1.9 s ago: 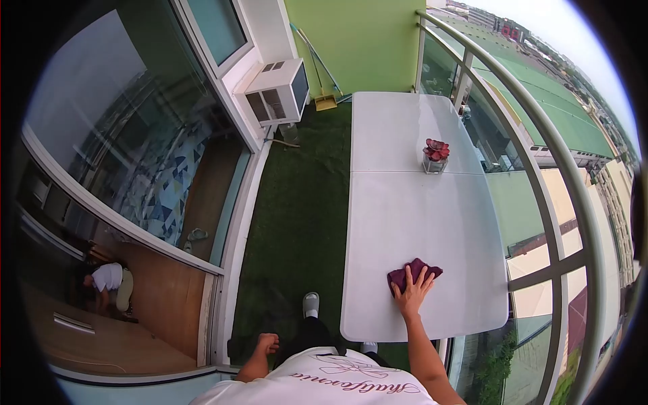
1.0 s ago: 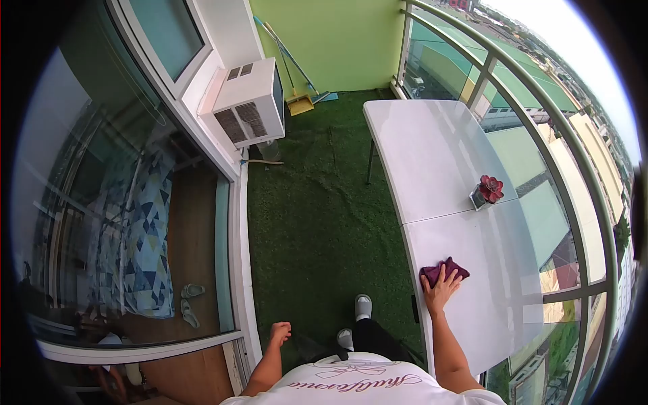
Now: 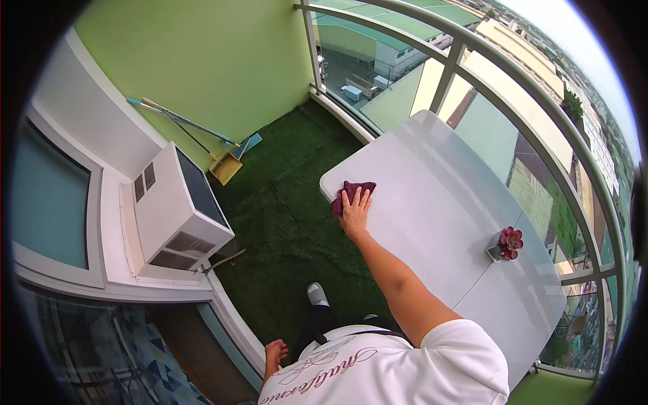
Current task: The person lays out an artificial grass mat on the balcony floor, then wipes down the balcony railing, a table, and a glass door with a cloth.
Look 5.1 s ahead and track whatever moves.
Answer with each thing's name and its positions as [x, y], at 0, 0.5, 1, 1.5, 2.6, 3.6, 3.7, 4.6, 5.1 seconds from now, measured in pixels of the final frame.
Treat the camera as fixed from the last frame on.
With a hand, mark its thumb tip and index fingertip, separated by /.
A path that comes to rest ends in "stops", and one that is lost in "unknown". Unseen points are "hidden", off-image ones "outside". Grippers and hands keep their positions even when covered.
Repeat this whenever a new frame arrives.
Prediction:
purple cleaning cloth: [352, 196] [382, 154] [428, 141] [327, 112] [295, 109] [282, 122] [268, 124] [125, 214] [106, 296]
left hand: [281, 339]/[281, 336] [245, 266]/[246, 264] [269, 246]/[269, 245] [316, 112]/[328, 118] [318, 118]/[315, 117] [291, 131]/[292, 129] [264, 130]/[265, 122] [95, 232]/[93, 220] [81, 297]/[78, 292]
right hand: [340, 209]/[345, 187] [385, 162]/[387, 148] [412, 140]/[421, 135] [324, 114]/[329, 106] [277, 107]/[283, 110] [271, 116]/[274, 117] [268, 114]/[270, 120] [146, 189]/[147, 200] [107, 282]/[118, 296]

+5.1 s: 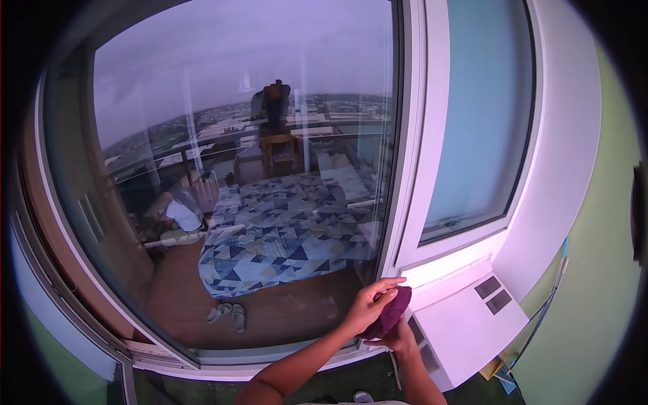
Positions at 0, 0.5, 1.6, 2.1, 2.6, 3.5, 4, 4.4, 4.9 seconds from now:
purple cleaning cloth: [390, 312] [374, 113] [335, 8] [306, 292] [248, 40] [202, 32] [241, 318] [203, 308] [154, 289]
left hand: [395, 289]/[402, 278] [332, 287]/[323, 271] outside outside outside outside outside outside outside
right hand: [405, 301]/[385, 306] [371, 93]/[370, 81] [303, 8]/outside [310, 296]/[299, 298] [218, 43]/[212, 26] [174, 37]/[176, 20] [240, 322]/[231, 321] [112, 130]/[102, 122] [167, 294]/[156, 288]

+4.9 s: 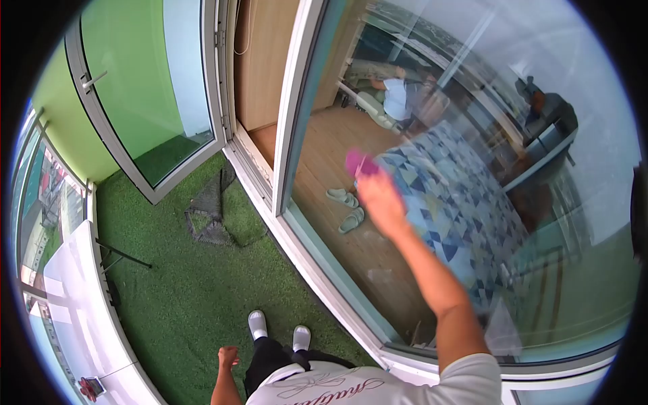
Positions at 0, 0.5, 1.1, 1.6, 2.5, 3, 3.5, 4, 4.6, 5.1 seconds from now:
purple cleaning cloth: [367, 170] outside [326, 159] outside [286, 204] [287, 219] [330, 76] [302, 208] [331, 265] [411, 115]
left hand: [234, 346]/[235, 345] [206, 321]/[209, 321] [200, 318]/[203, 318] [210, 303]/[213, 304] [272, 298]/[274, 297] [276, 298]/[278, 298] [254, 304]/[256, 303] [235, 315]/[237, 314] [249, 333]/[250, 333] [224, 328]/[226, 325]
right hand: [375, 192]/[371, 173] [450, 9]/outside [335, 173]/[329, 160] outside [285, 213]/[282, 205] [286, 226]/[285, 222] [338, 88]/[329, 73] [303, 216]/[298, 207] [329, 271]/[328, 267] [420, 135]/[410, 107]

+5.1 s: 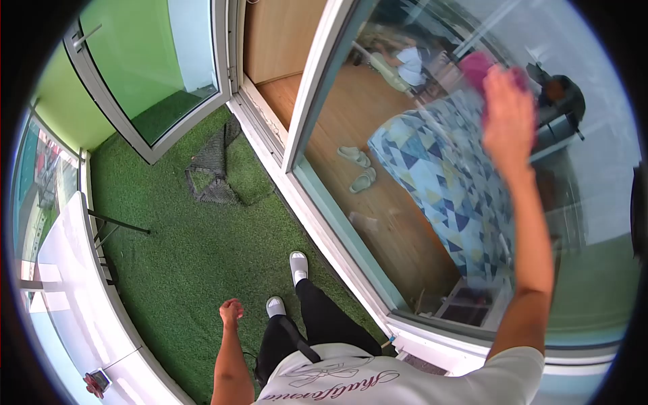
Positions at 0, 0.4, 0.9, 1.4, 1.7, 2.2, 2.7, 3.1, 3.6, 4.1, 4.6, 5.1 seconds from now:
purple cleaning cloth: [491, 81] [420, 192] [380, 242] [554, 245] [489, 269] [428, 284] [425, 307] [454, 315] [500, 326] [402, 312] [411, 309] [425, 301]
left hand: [234, 299]/[236, 295] [241, 321]/[242, 316] [284, 347]/[282, 342] [288, 346]/[287, 342] [292, 347]/[292, 343] [286, 370]/[286, 367] [288, 381]/[290, 380] [307, 346]/[306, 343] [322, 350]/[322, 346] [342, 355]/[341, 354] [339, 353]/[338, 351] [310, 344]/[308, 338]

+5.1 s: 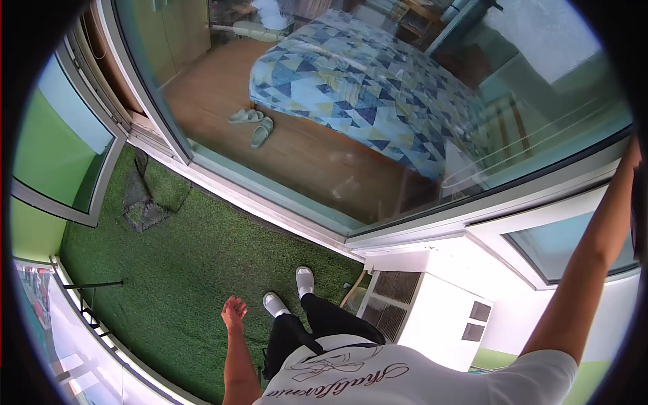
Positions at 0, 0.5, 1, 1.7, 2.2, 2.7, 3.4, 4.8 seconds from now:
purple cleaning cloth: [341, 203] [328, 173] outside [280, 137] hidden hidden hidden hidden
left hand: [232, 296]/[234, 293] [246, 314]/[247, 312] [239, 312]/[239, 311] [226, 330]/[228, 328] unknown

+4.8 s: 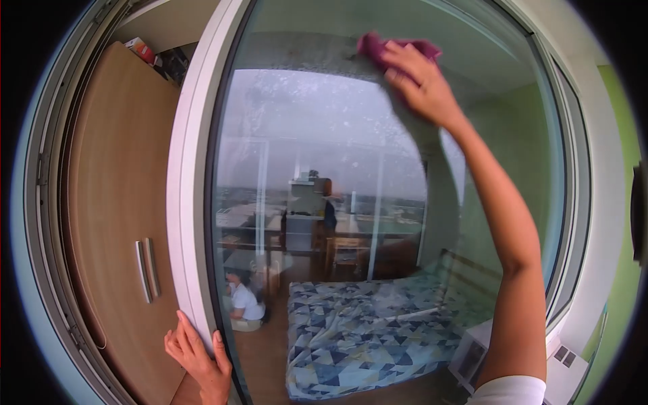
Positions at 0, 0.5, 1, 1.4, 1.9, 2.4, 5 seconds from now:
purple cleaning cloth: [399, 59] [451, 144] [510, 204] [560, 158] [528, 330] [539, 275] outside
left hand: [211, 333]/[181, 311] [216, 331]/[193, 313] [213, 348]/[194, 334] [468, 336]/[459, 327] [487, 361]/[486, 351] outside/[460, 403] outside
right hand: [393, 79]/[385, 57] [458, 171]/[449, 150] [513, 229]/[511, 218] [556, 158]/[554, 150] [525, 334]/[530, 329] [533, 270]/[542, 264] [358, 404]/outside

